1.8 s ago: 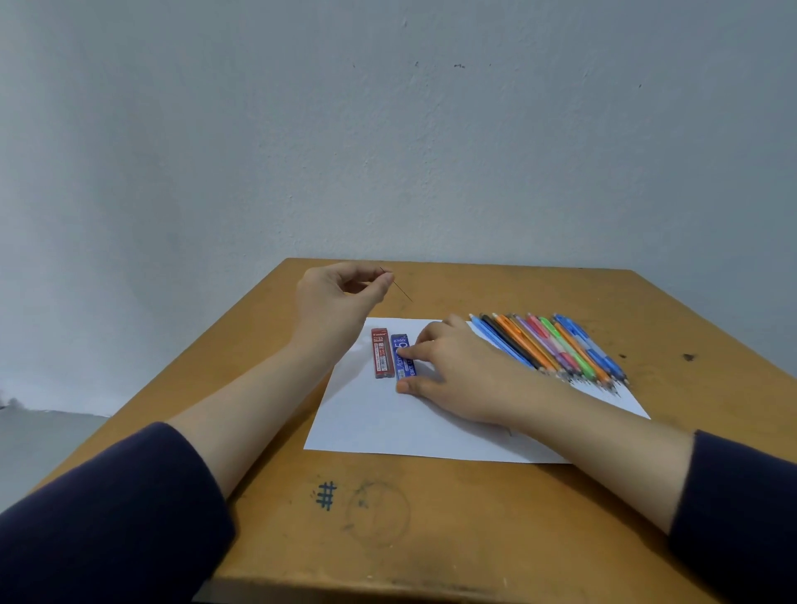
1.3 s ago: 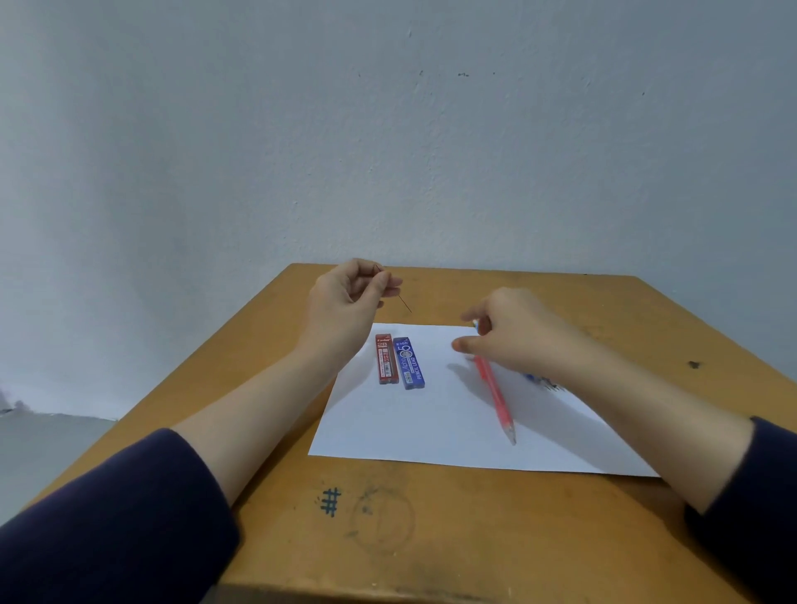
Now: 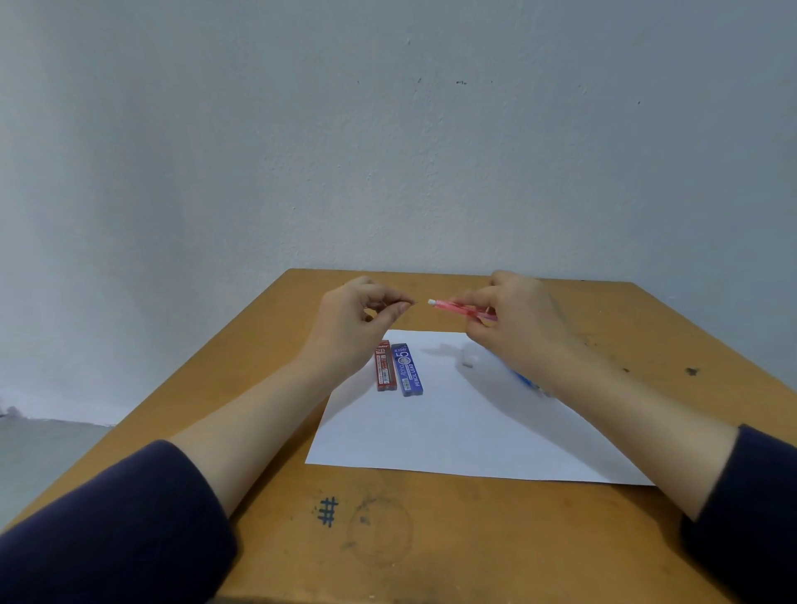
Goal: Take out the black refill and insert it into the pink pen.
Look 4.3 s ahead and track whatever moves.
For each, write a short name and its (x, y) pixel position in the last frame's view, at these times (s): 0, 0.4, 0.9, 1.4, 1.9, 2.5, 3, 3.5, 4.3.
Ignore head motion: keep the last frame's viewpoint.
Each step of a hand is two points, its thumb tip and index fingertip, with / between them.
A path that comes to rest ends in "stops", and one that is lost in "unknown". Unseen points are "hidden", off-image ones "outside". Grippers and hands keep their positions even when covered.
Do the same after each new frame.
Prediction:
pink mechanical pencil: (479, 314) (477, 311) (471, 312) (469, 313) (467, 314) (467, 313) (447, 325) (438, 341) (421, 334)
left hand: (404, 302)/(415, 300) (409, 305)/(421, 297) (413, 309)/(421, 300) (412, 314)/(421, 298) (413, 315)/(415, 306) (414, 316)/(416, 309) (417, 302)/(375, 240) (434, 297)/(412, 260) (424, 285)/(410, 256)
right hand: (467, 312)/(442, 294) (470, 315)/(447, 296) (467, 316)/(446, 299) (469, 321)/(450, 300) (469, 322)/(447, 300) (462, 317)/(444, 298) (437, 331)/(426, 301) (420, 332)/(422, 309) (475, 349)/(461, 324)

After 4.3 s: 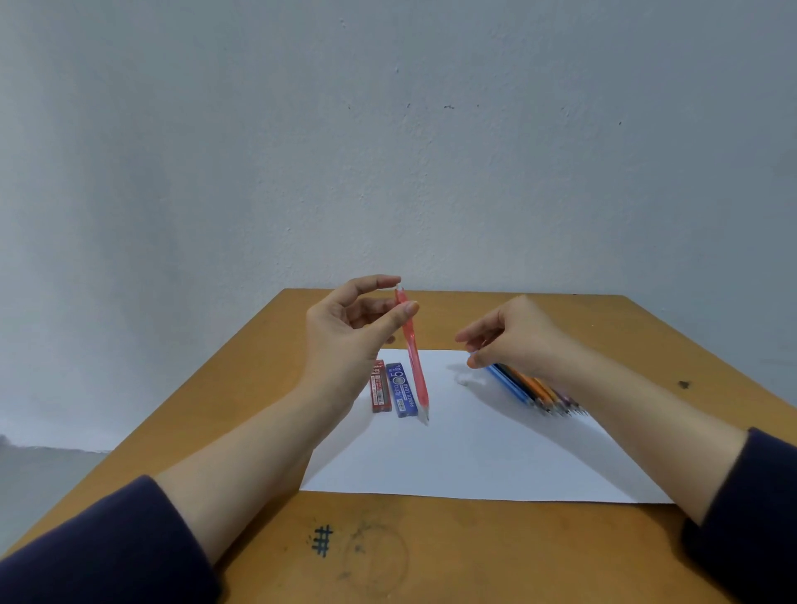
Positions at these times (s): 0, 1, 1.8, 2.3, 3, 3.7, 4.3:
pink mechanical pencil: (413, 355) (405, 346) (410, 344) (406, 347) (396, 349) stops
small white pencil eraser: hidden (455, 347) (444, 323) (443, 324) (438, 328) (436, 333) (436, 335)
left hand: (416, 306)/(402, 279) (427, 336)/(430, 309) (434, 345)/(437, 325) (433, 345)/(441, 321) (430, 345)/(428, 321) (427, 351)/(430, 328) (426, 353)/(429, 330)
right hand: (469, 367)/(454, 342) (453, 359)/(444, 342) (443, 329)/(437, 317) (443, 331)/(437, 319) (438, 341)/(437, 325) (454, 365)/(449, 362) (463, 380)/(456, 378)

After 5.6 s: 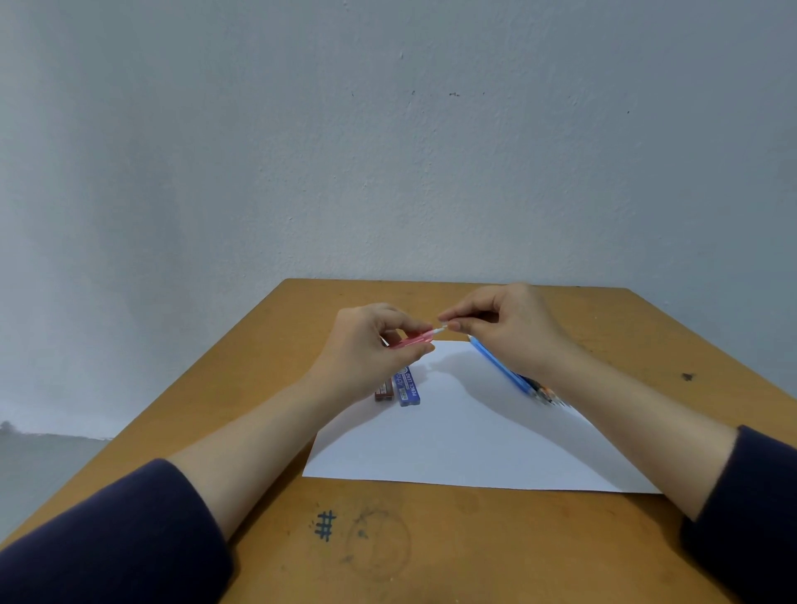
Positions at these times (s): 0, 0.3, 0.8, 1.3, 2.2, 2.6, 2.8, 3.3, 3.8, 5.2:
pink mechanical pencil: (397, 345) (397, 345) (400, 346) (405, 337) (504, 337) (507, 337) (506, 339) (506, 337) (491, 335) (500, 372)
small clear pencil cap: (445, 326) (447, 324) (439, 333) (452, 313) (549, 288) (552, 290) (552, 293) (552, 291) hidden hidden
left hand: (430, 346)/(433, 326) (429, 345)/(431, 324) (432, 349)/(431, 331) (433, 340)/(432, 324) (450, 332)/(486, 390) (446, 328)/(497, 402) (446, 328)/(496, 402) (449, 329)/(494, 402) (476, 366)/(483, 381) (443, 379)/(417, 338)
right hand: (448, 322)/(437, 316) (449, 321)/(438, 315) (439, 332)/(428, 324) (440, 321)/(439, 314) (536, 279)/(540, 296) (533, 286)/(546, 298) (534, 288)/(546, 296) (535, 283)/(546, 296) (515, 267)/(493, 274) (486, 356)/(474, 343)

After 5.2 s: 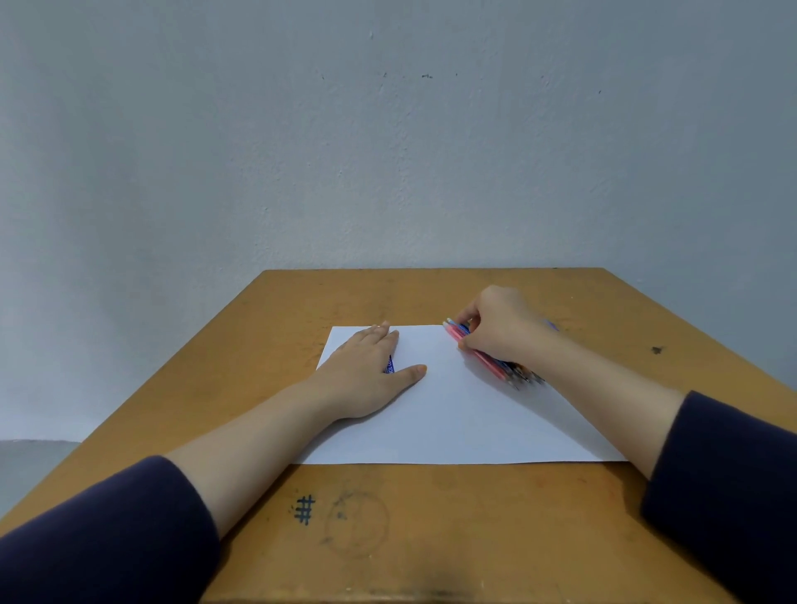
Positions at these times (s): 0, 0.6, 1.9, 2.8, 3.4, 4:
pink mechanical pencil: (479, 354) (477, 354) (422, 360) (407, 360) (409, 363) hidden
bunch of colorful mechanical pencils: (516, 366) (516, 366) (468, 354) (447, 358) stops
left hand: (422, 363)/(396, 324) (417, 361)/(397, 327) (441, 377)/(441, 337) (424, 376)/(437, 341) (425, 374)/(447, 345) (421, 370)/(441, 352)
right hand: (465, 339)/(453, 326) (524, 306)/(507, 296) (494, 336)/(475, 318) (468, 336)/(458, 313) (457, 338)/(444, 317) (453, 325)/(441, 325)

